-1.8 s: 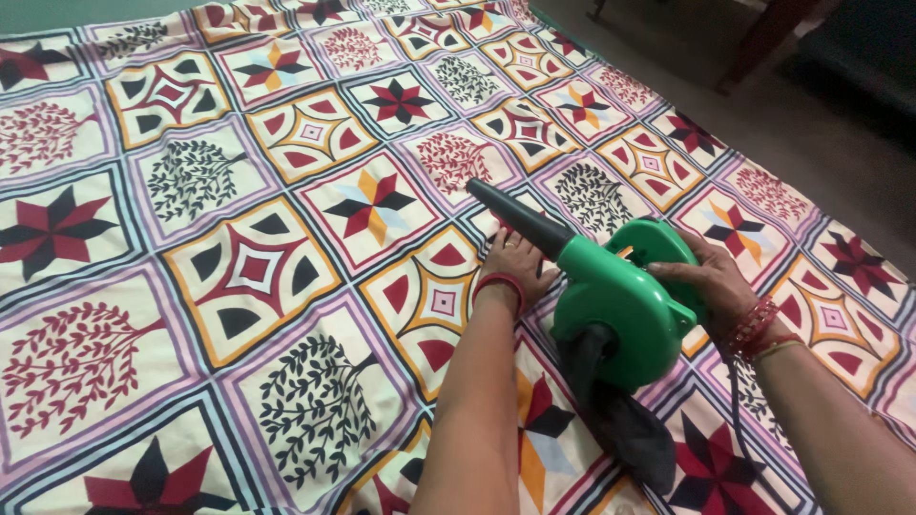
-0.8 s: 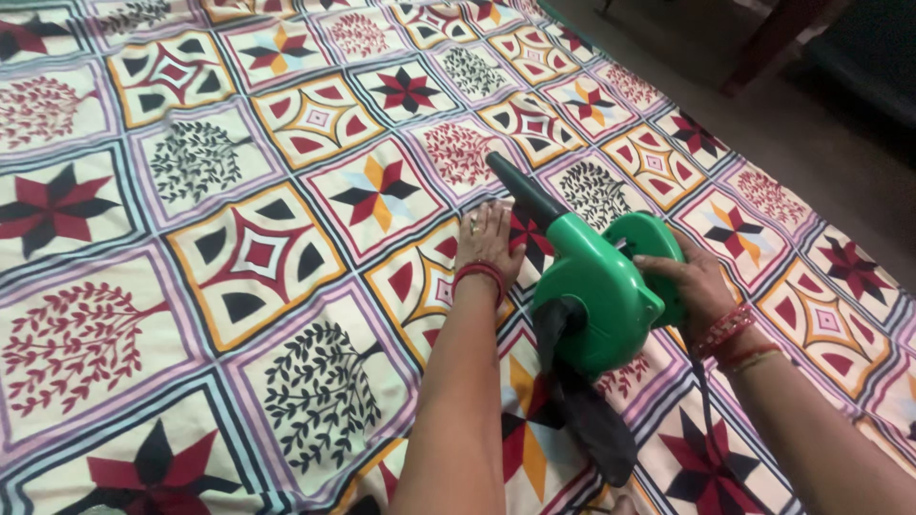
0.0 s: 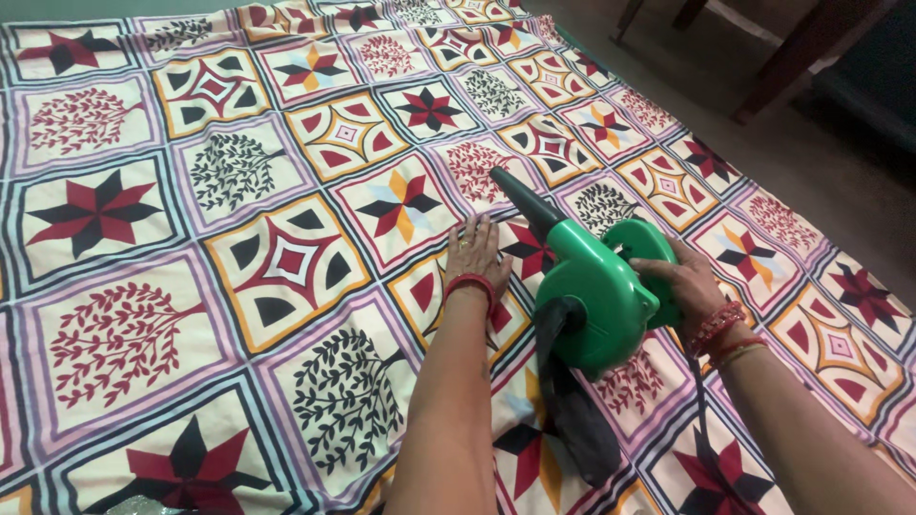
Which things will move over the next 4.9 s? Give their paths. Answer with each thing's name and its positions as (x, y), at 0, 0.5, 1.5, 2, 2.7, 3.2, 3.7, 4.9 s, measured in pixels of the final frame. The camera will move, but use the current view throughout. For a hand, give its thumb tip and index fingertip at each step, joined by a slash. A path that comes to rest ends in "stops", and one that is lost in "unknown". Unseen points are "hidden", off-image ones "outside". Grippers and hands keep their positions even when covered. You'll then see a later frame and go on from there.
green electric air blower: (594, 293) (571, 283) (554, 293) (543, 307) (539, 297) (542, 279) (554, 301) (556, 290)
left hand: (510, 257)/(492, 220) (488, 247)/(469, 210) (468, 250)/(451, 213) (464, 253)/(445, 215) (466, 255)/(446, 218) (474, 254)/(453, 216) (465, 255)/(445, 218) (456, 261)/(436, 221)
right hand: (636, 262)/(634, 240) (613, 255)/(609, 228) (598, 270)/(601, 245) (587, 283)/(588, 260) (587, 273)/(596, 250) (595, 258)/(605, 237) (598, 273)/(606, 246) (590, 256)/(598, 232)

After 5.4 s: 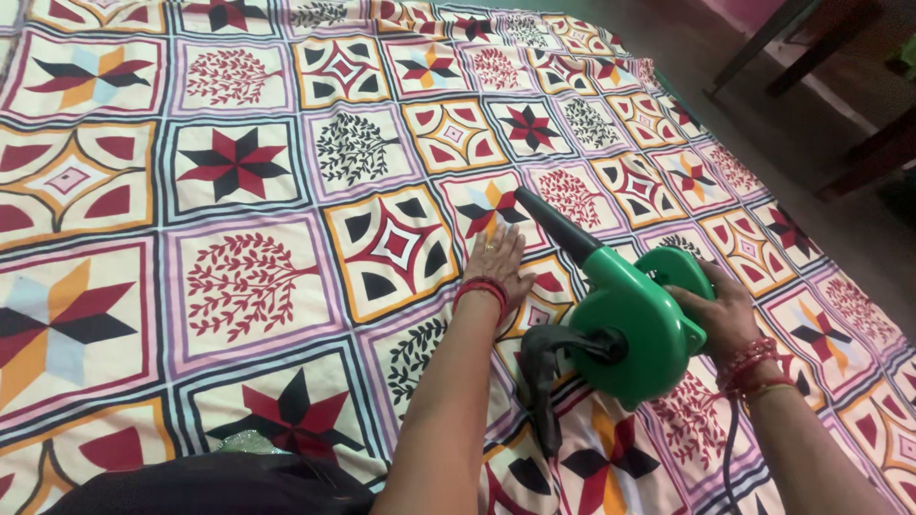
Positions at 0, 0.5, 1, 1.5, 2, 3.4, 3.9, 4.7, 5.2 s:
green electric air blower: (630, 322) (613, 311) (606, 302) (592, 286) (582, 275) (549, 245) (542, 233) (528, 209) (519, 197)
left hand: (535, 274)/(520, 233) (535, 272)/(518, 230) (535, 271)/(520, 230) (524, 262)/(489, 212) (488, 256)/(485, 214) (466, 224)/(431, 179) (467, 214)/(421, 164) (461, 200)/(414, 154) (456, 196)/(414, 152)
right hand: (668, 288)/(676, 261) (653, 276)/(658, 254) (646, 266)/(649, 246) (629, 250)/(631, 235) (614, 236)/(619, 219) (576, 202)/(578, 186) (568, 191)/(569, 178) (551, 170)/(552, 158) (541, 158)/(542, 148)

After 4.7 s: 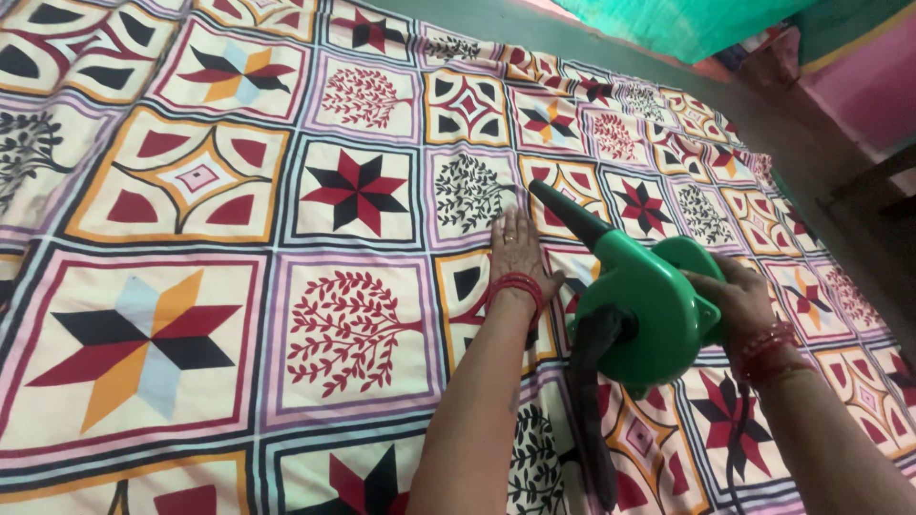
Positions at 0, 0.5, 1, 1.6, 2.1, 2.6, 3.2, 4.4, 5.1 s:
green electric air blower: (643, 306) (636, 291) (631, 284) (625, 263) (628, 249) (628, 243) (622, 233) (600, 217) (586, 217)
left hand: (564, 273)/(526, 214) (560, 268)/(526, 211) (559, 268)/(525, 210) (561, 261)/(527, 211) (551, 252)/(528, 210) (549, 249)/(528, 208) (545, 240)/(522, 191) (526, 224)/(515, 188) (507, 214)/(484, 175)
right hand: (686, 274)/(683, 257) (676, 258)/(673, 244) (672, 251)/(672, 236) (671, 239)/(673, 233) (675, 234)/(680, 234) (676, 223)/(681, 218) (665, 209)/(668, 195) (637, 182)/(635, 167) (616, 184)/(613, 165)

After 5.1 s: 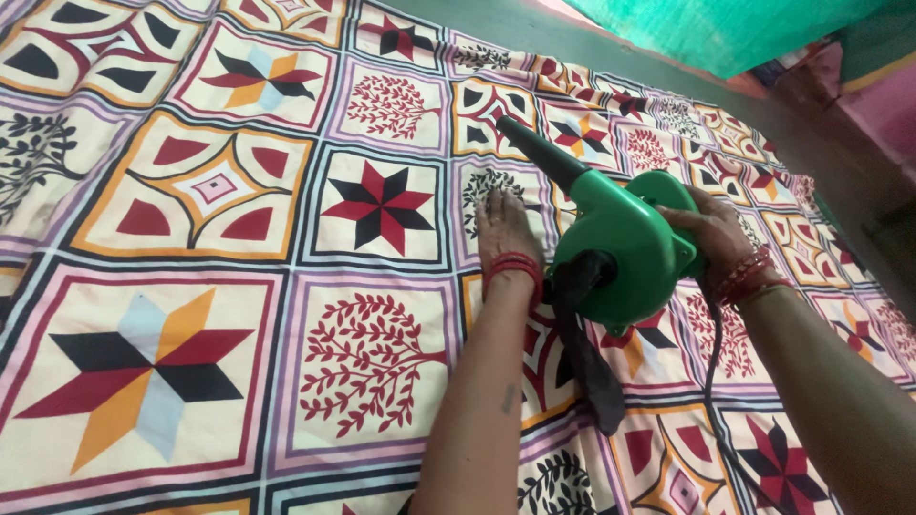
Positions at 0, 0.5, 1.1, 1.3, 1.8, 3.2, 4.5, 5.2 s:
green electric air blower: (624, 245) (608, 245) (584, 245) (575, 242) (564, 231) (530, 219) (495, 275) (480, 262)
left hand: (536, 235)/(512, 193) (509, 219)/(491, 178) (487, 220)/(476, 179) (484, 222)/(472, 181) (477, 212)/(457, 167) (434, 189)/(428, 153) (441, 187)/(429, 161) (418, 226)/(402, 181)
right hand: (660, 211)/(655, 190) (640, 206)/(629, 187) (617, 204)/(609, 180) (608, 196)/(600, 175) (599, 184)/(596, 168) (562, 173)/(558, 161) (542, 231)/(535, 211) (528, 214)/(526, 196)

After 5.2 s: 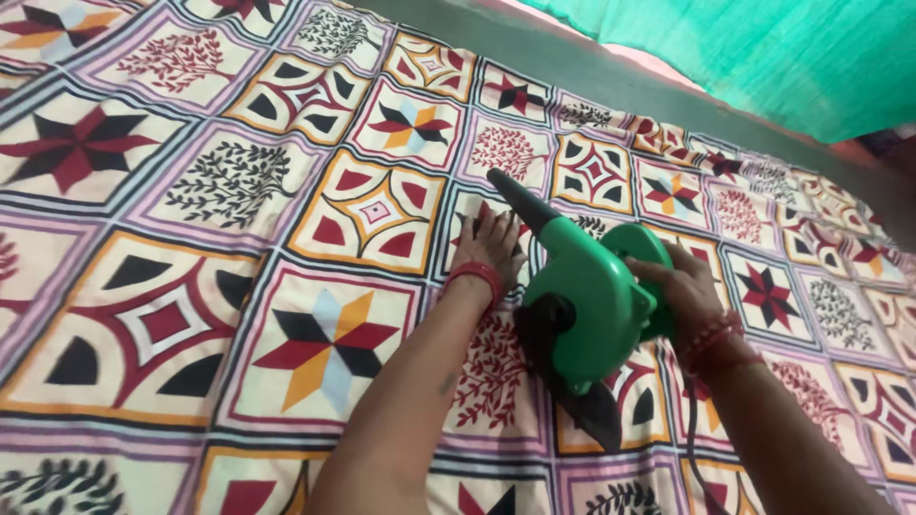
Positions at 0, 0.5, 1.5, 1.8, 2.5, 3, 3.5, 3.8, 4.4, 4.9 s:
green electric air blower: (587, 296) (581, 284) (563, 254) (561, 262) (547, 285) (522, 282) (538, 278) (544, 281) (551, 290) (567, 290)
left hand: (524, 258)/(515, 218) (509, 256)/(509, 223) (496, 236)/(485, 199) (497, 236)/(486, 200) (490, 239)/(481, 206) (480, 237)/(472, 210) stops
right hand: (638, 261)/(634, 245) (618, 241)/(616, 229) (600, 216)/(601, 203) (597, 227)/(596, 218) (586, 252)/(588, 232) (564, 239)/(559, 226) (580, 240)/(577, 228) (587, 248)/(585, 233) (593, 259)/(591, 254) (617, 256)/(617, 243)

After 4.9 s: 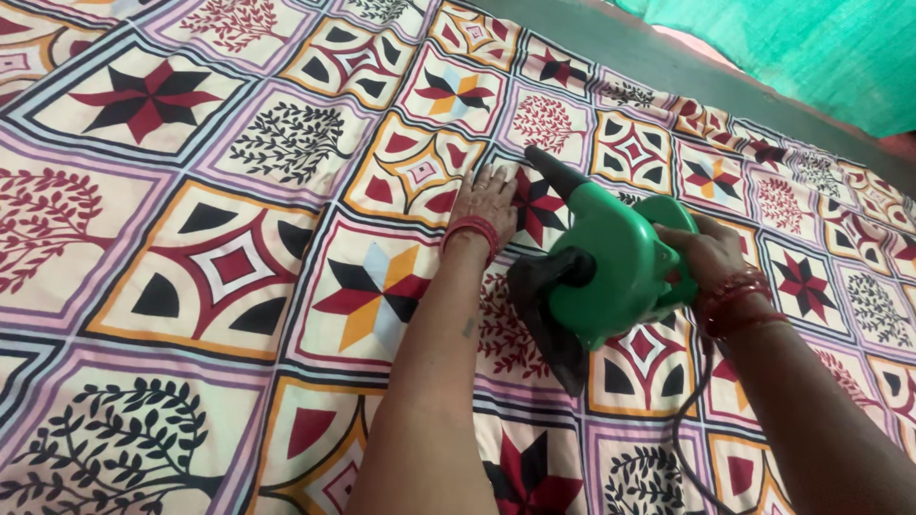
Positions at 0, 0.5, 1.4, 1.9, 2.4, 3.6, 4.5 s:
green electric air blower: (607, 260) (634, 292) (619, 289) (610, 257) (599, 243) (579, 209) (584, 229)
left hand: (514, 207)/(513, 175) (517, 208)/(514, 175) (516, 208)/(507, 174) (514, 202)/(504, 168) (506, 197)/(487, 161) (491, 175)/(470, 141) (489, 176)/(469, 140)
right hand: (662, 228)/(661, 217) (683, 260)/(677, 251) (668, 248)/(665, 237) (657, 222)/(658, 214) (642, 208)/(645, 191) (623, 180)/(630, 164) (629, 204)/(632, 186)

